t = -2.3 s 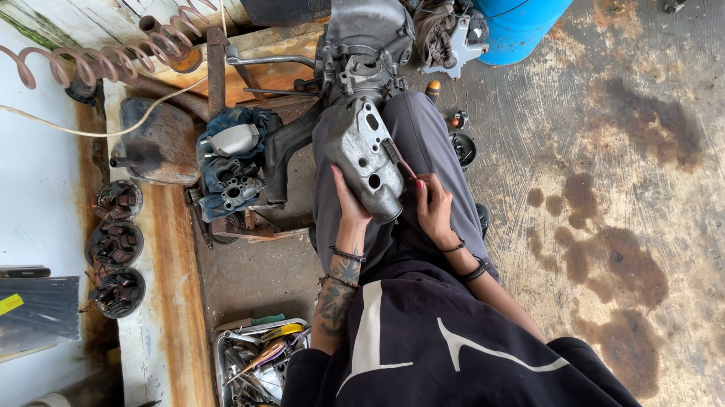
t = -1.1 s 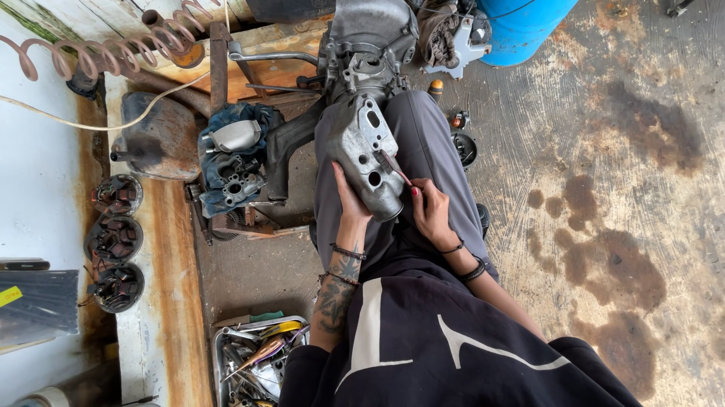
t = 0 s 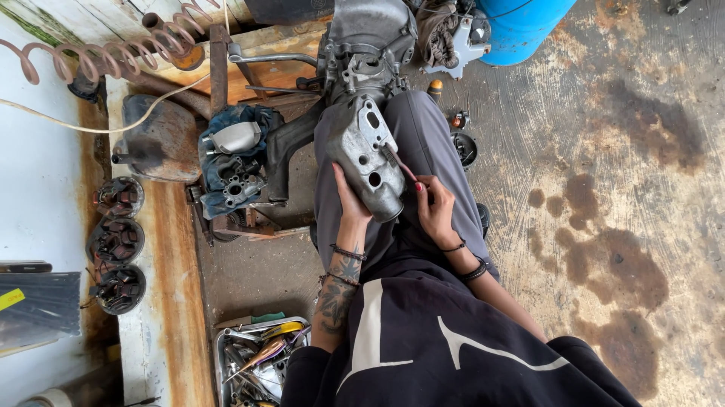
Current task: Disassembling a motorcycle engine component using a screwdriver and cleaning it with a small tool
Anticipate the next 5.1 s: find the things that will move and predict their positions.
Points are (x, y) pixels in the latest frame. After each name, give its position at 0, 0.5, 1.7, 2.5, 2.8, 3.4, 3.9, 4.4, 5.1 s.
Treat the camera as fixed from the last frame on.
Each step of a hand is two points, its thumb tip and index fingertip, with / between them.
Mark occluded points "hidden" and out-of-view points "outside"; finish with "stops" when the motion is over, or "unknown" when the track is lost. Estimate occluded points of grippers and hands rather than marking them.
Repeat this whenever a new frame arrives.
gray metal carburetor housing: (366, 158) (367, 159) (411, 151) (336, 149) (353, 155) (337, 154) (336, 156) (337, 155) (374, 162)
pink toothbrush: (406, 170) (405, 169) (447, 158) (411, 186) (394, 172) (385, 174) (400, 174) (406, 172) (426, 155)
left hand: (327, 156)/(361, 148) (329, 156)/(363, 148) (367, 162)/(372, 148) (325, 173)/(356, 151) (336, 173)/(362, 153) (324, 175)/(346, 150) (321, 178)/(345, 153) (319, 176)/(346, 151) (386, 191)/(353, 149)
right hand: (420, 182)/(416, 184) (422, 182)/(416, 182) (435, 182)/(431, 176) (436, 200)/(430, 200) (409, 186)/(412, 179) (406, 185)/(407, 184) (415, 182)/(413, 178) (423, 185)/(422, 174) (461, 158)/(450, 155)

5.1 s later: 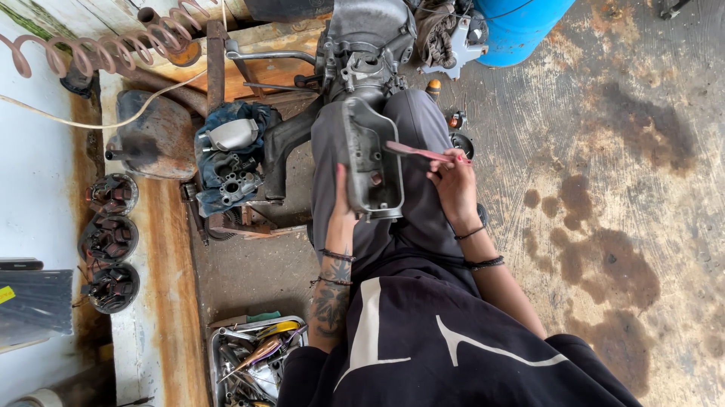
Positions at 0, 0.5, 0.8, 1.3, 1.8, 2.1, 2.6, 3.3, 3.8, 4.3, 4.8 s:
gray metal carburetor housing: (372, 159) (384, 156) (388, 159) (387, 159) (394, 156) (390, 143) (371, 145) (386, 154) stops
pink toothbrush: (424, 153) (412, 161) (417, 160) (412, 165) (424, 176) (425, 168) (433, 172) (441, 158) (426, 160) (422, 151) (415, 153)
left hand: (384, 189)/(351, 147) (379, 152)/(373, 154) (378, 154)/(376, 155) (382, 158)/(379, 158) (383, 170)/(379, 142) (385, 162)/(370, 124) (347, 153)/(357, 143) (353, 154)/(379, 159) (373, 161)/(374, 152) stops
right hand: (459, 156)/(447, 152) (424, 167)/(418, 162) (432, 166)/(424, 160) (415, 172)/(413, 166) (420, 178)/(418, 172) (426, 179)/(425, 172) (430, 186)/(430, 175) (457, 171)/(448, 164) (455, 162)/(434, 165) (443, 140)/(420, 151) (430, 143)/(408, 151)

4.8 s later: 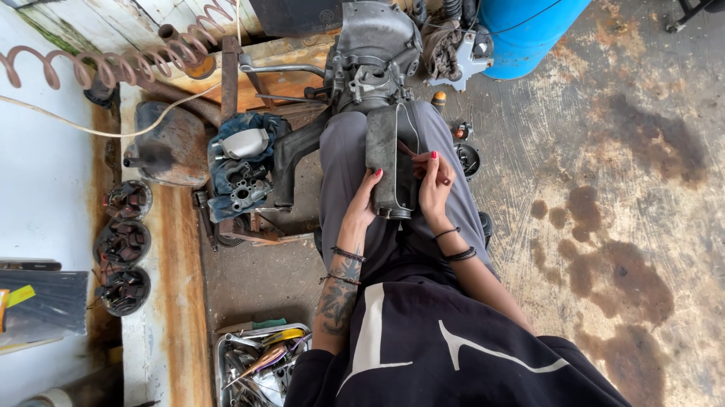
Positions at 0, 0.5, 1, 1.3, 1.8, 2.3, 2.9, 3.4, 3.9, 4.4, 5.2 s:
pink toothbrush: (420, 161) (420, 171) (427, 169) (428, 170) (423, 171) (426, 174) stops
right hand: (435, 151)/(414, 159) (420, 163)/(416, 168) (422, 166)/(418, 162) (425, 167)/(418, 165) (419, 169)/(415, 168) (424, 170)/(418, 170) (424, 170)/(418, 172) (424, 171)/(417, 171) (424, 174)/(416, 174) (433, 177)/(420, 175) (430, 174)/(419, 176)

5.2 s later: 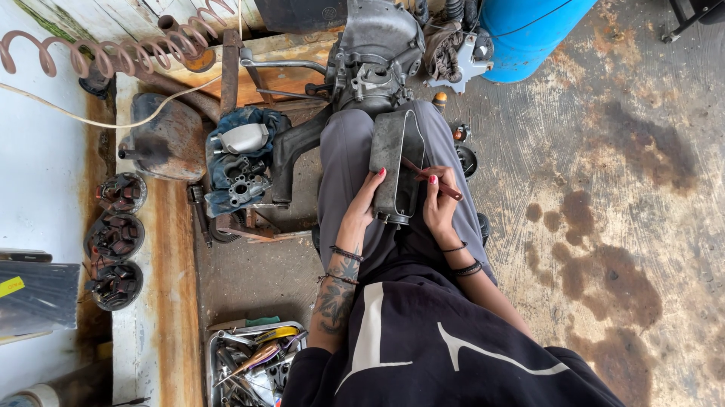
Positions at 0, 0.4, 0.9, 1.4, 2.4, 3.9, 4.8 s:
gray metal carburetor housing: (397, 165) (397, 166) (397, 166) (396, 166) (397, 166) (369, 162) (395, 157)
pink toothbrush: (432, 179) (433, 180) (427, 182) (430, 182) (427, 180) (430, 169) (429, 163)
left hand: (390, 162)/(380, 160) (391, 162)/(380, 160) (390, 162)/(380, 161) (393, 163)/(381, 160) (392, 164)/(381, 161) (337, 172)/(379, 154) (392, 162)/(374, 145)
right hand: (433, 174)/(422, 176) (439, 173)/(424, 178) (425, 175)/(412, 177) (438, 174)/(418, 174) (431, 175)/(415, 174) (444, 206)/(428, 163) (415, 194)/(426, 171)

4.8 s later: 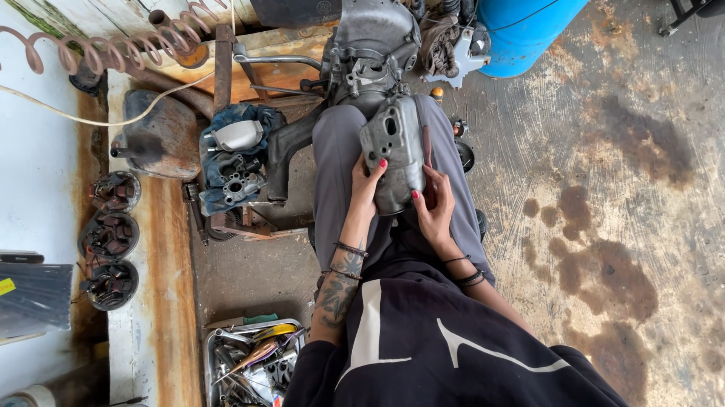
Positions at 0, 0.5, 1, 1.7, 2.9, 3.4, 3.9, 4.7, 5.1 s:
gray metal carburetor housing: (393, 153) (386, 150) (396, 147) (396, 148) (395, 149) (397, 146) stops
pink toothbrush: (428, 158) (420, 152) (427, 154) (402, 173) (414, 166) (413, 171) (417, 172) (402, 177) (400, 175)
left hand: (390, 158)/(372, 140) (407, 175)/(368, 143) (407, 171)/(369, 140) (410, 175)/(373, 144) (408, 174)/(371, 145) (408, 176)/(370, 145) (402, 168)/(377, 142) (390, 165)/(375, 150) (386, 165)/(376, 158)
right hand: (414, 190)/(425, 166) (414, 178)/(417, 156) (428, 180)/(425, 159) (412, 190)/(411, 181) (419, 188)/(421, 171) (423, 189)/(427, 169) (419, 190)/(423, 173) (404, 192)/(408, 184) (402, 194)/(407, 184)

